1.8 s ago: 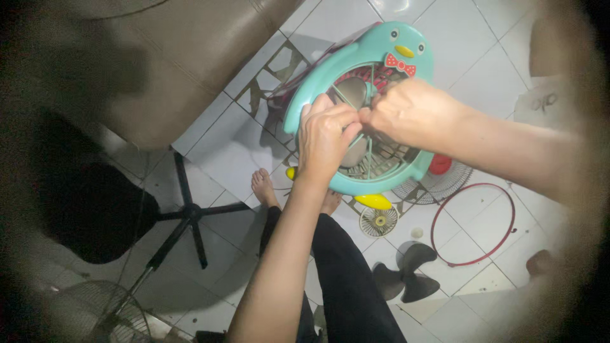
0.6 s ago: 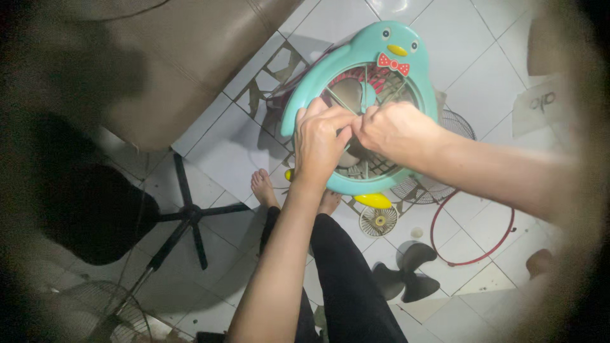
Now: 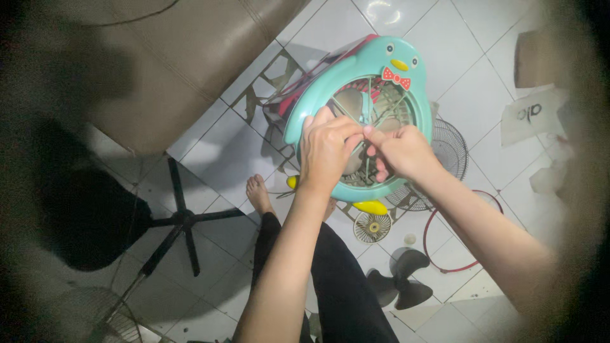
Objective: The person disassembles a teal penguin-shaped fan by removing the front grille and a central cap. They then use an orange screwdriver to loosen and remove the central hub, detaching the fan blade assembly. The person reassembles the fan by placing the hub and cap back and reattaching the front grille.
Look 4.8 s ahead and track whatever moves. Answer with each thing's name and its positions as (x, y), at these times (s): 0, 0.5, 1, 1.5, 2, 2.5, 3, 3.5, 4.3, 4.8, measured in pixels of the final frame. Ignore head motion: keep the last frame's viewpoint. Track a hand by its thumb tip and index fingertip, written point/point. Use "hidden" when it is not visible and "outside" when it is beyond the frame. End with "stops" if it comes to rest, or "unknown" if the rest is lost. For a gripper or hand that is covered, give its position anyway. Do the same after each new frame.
right hand: (368, 131)/(375, 156) (376, 145)/(369, 134) (376, 124)/(387, 152) (367, 137)/(375, 135) (376, 126)/(382, 155) (365, 135)/(378, 147) (375, 128)/(389, 155) (362, 129)/(373, 147) (369, 136)/(383, 126) (376, 141)/(367, 132)

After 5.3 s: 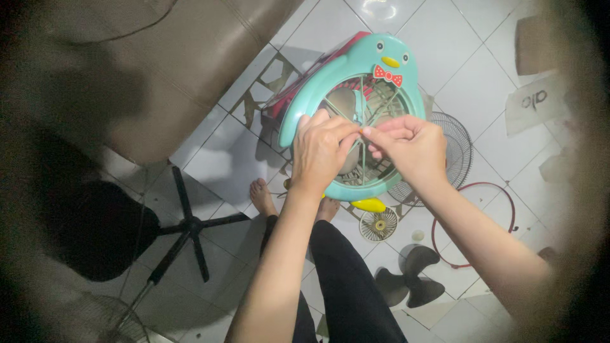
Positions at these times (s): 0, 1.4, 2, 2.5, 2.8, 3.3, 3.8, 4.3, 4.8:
small orange screwdriver: hidden hidden hidden (369, 127) (393, 121) (405, 125) (433, 129) (448, 132) (445, 133)
small white plastic hub cap: hidden hidden hidden hidden hidden (425, 139) (450, 150) (457, 153) (458, 156)
left hand: (357, 137)/(359, 128) (357, 136)/(356, 124) (354, 137)/(355, 127) (364, 135)/(352, 132) (387, 137)/(383, 129) (407, 143)/(399, 138) (435, 145)/(429, 150) (450, 146)/(445, 154) (445, 147)/(442, 152)
right hand: (368, 133)/(376, 132) (368, 136)/(364, 125) (361, 136)/(370, 129) (374, 132)/(363, 124) (404, 129)/(398, 112) (437, 139)/(420, 125) (465, 136)/(438, 144) (475, 142)/(445, 145) (474, 144)/(451, 149)

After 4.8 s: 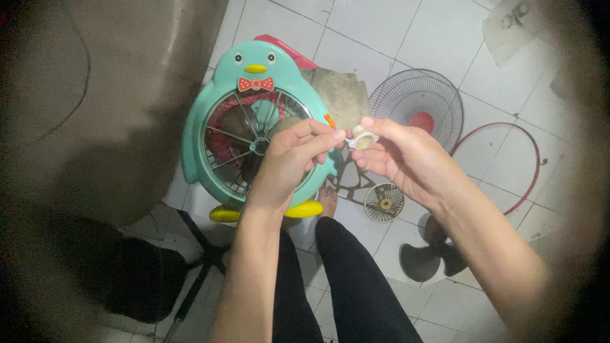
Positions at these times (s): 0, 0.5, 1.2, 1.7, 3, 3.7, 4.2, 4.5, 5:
small orange screwdriver: (331, 122) (332, 123) (341, 125) (345, 124) (218, 152) (284, 135) (331, 97) (340, 102) (337, 96)
small white plastic hub cap: (361, 138) (361, 140) (361, 137) (361, 136) (337, 101) (339, 99) (354, 111) (356, 114) (351, 114)
left hand: (335, 137)/(338, 142) (334, 136)/(340, 142) (345, 140)/(346, 147) (349, 136)/(344, 143) (226, 160)/(226, 168) (291, 146)/(286, 148) (340, 110)/(335, 108) (349, 113)/(344, 114) (345, 108)/(337, 110)
right hand: (371, 121)/(356, 132) (370, 124)/(353, 132) (371, 120)/(352, 128) (373, 122)/(359, 127) (342, 97)/(342, 93) (339, 108)/(336, 92) (360, 110)/(354, 103) (360, 117)/(356, 106) (355, 117)/(353, 111)

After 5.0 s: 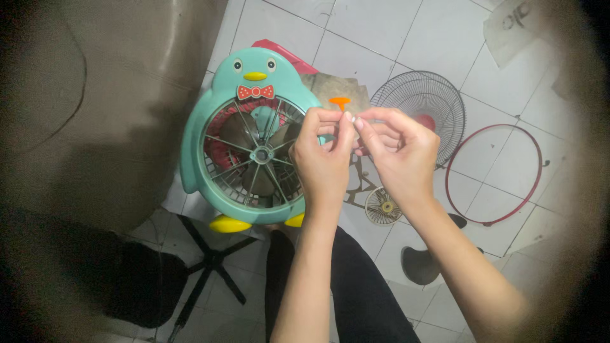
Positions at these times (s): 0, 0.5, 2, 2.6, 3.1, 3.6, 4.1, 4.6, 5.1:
small orange screwdriver: (340, 104) (348, 104) (312, 127) (350, 117) (349, 86) (328, 65) (330, 64) (327, 74) (323, 75)
small white plastic hub cap: (356, 122) hidden (328, 152) (361, 139) (368, 129) (363, 114) (367, 110) (365, 116) (362, 118)
left hand: (349, 116)/(341, 118) (353, 118)/(344, 119) (320, 139)/(325, 140) (355, 130)/(365, 124) (357, 95)/(356, 97) (342, 77)/(337, 76) (344, 77)/(341, 75) (342, 87)/(341, 85) (341, 90)/(339, 88)
right hand: (360, 125)/(357, 119) (367, 126)/(366, 121) (339, 116)/(341, 113) (372, 154)/(378, 140) (379, 143)/(382, 131) (389, 130)/(391, 117) (382, 134)/(384, 123) (375, 139)/(379, 124) (382, 123)/(385, 114)

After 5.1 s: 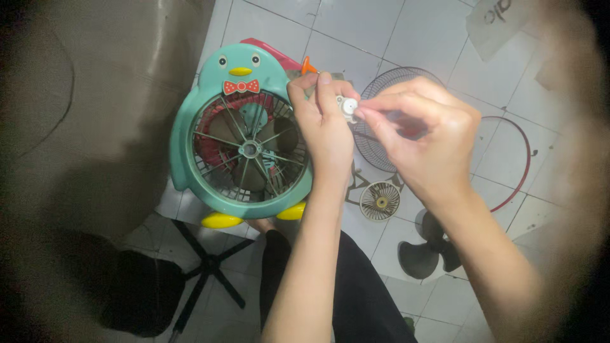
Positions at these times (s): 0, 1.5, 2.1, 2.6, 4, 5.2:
small orange screwdriver: (308, 67) (299, 66) (261, 106) (246, 127) (296, 202) (302, 156)
small white plastic hub cap: (348, 108) (337, 109) (334, 107) (329, 107) hidden hidden
left hand: (326, 80)/(325, 79) (314, 77)/(314, 78) (272, 118)/(271, 118) (258, 138)/(254, 138) (293, 216)/(286, 211) (239, 161)/(237, 158)
right hand: (366, 108)/(367, 98) (377, 129)/(379, 86) (338, 112)/(335, 99) (332, 112)/(329, 98) (301, 208)/(295, 190) (293, 162)/(297, 154)

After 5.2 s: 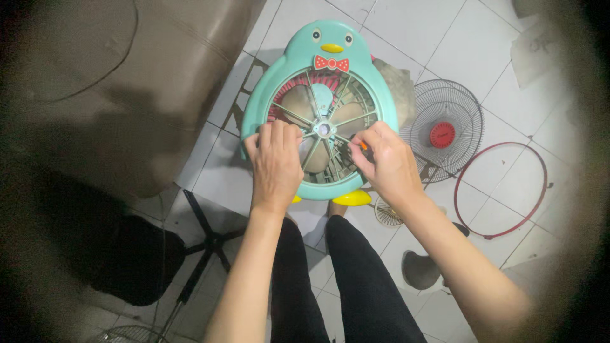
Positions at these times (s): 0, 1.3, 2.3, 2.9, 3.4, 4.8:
teal penguin-shaped fan: (322, 113) (317, 118) (321, 117) (299, 118) (294, 107) (333, 115)
small orange screwdriver: (362, 145) (357, 150) hidden (388, 105) (392, 104) (444, 151)
left hand: (299, 140)/(298, 136) (313, 141)/(298, 144) (271, 140)/(240, 123) (244, 147)/(233, 136) (246, 123)/(246, 107) (271, 135)/(247, 105)
right hand: (352, 150)/(358, 143) (347, 153)/(350, 147) (415, 106)/(406, 106) (357, 101)/(367, 105) (334, 113)/(365, 112) (409, 160)/(414, 140)

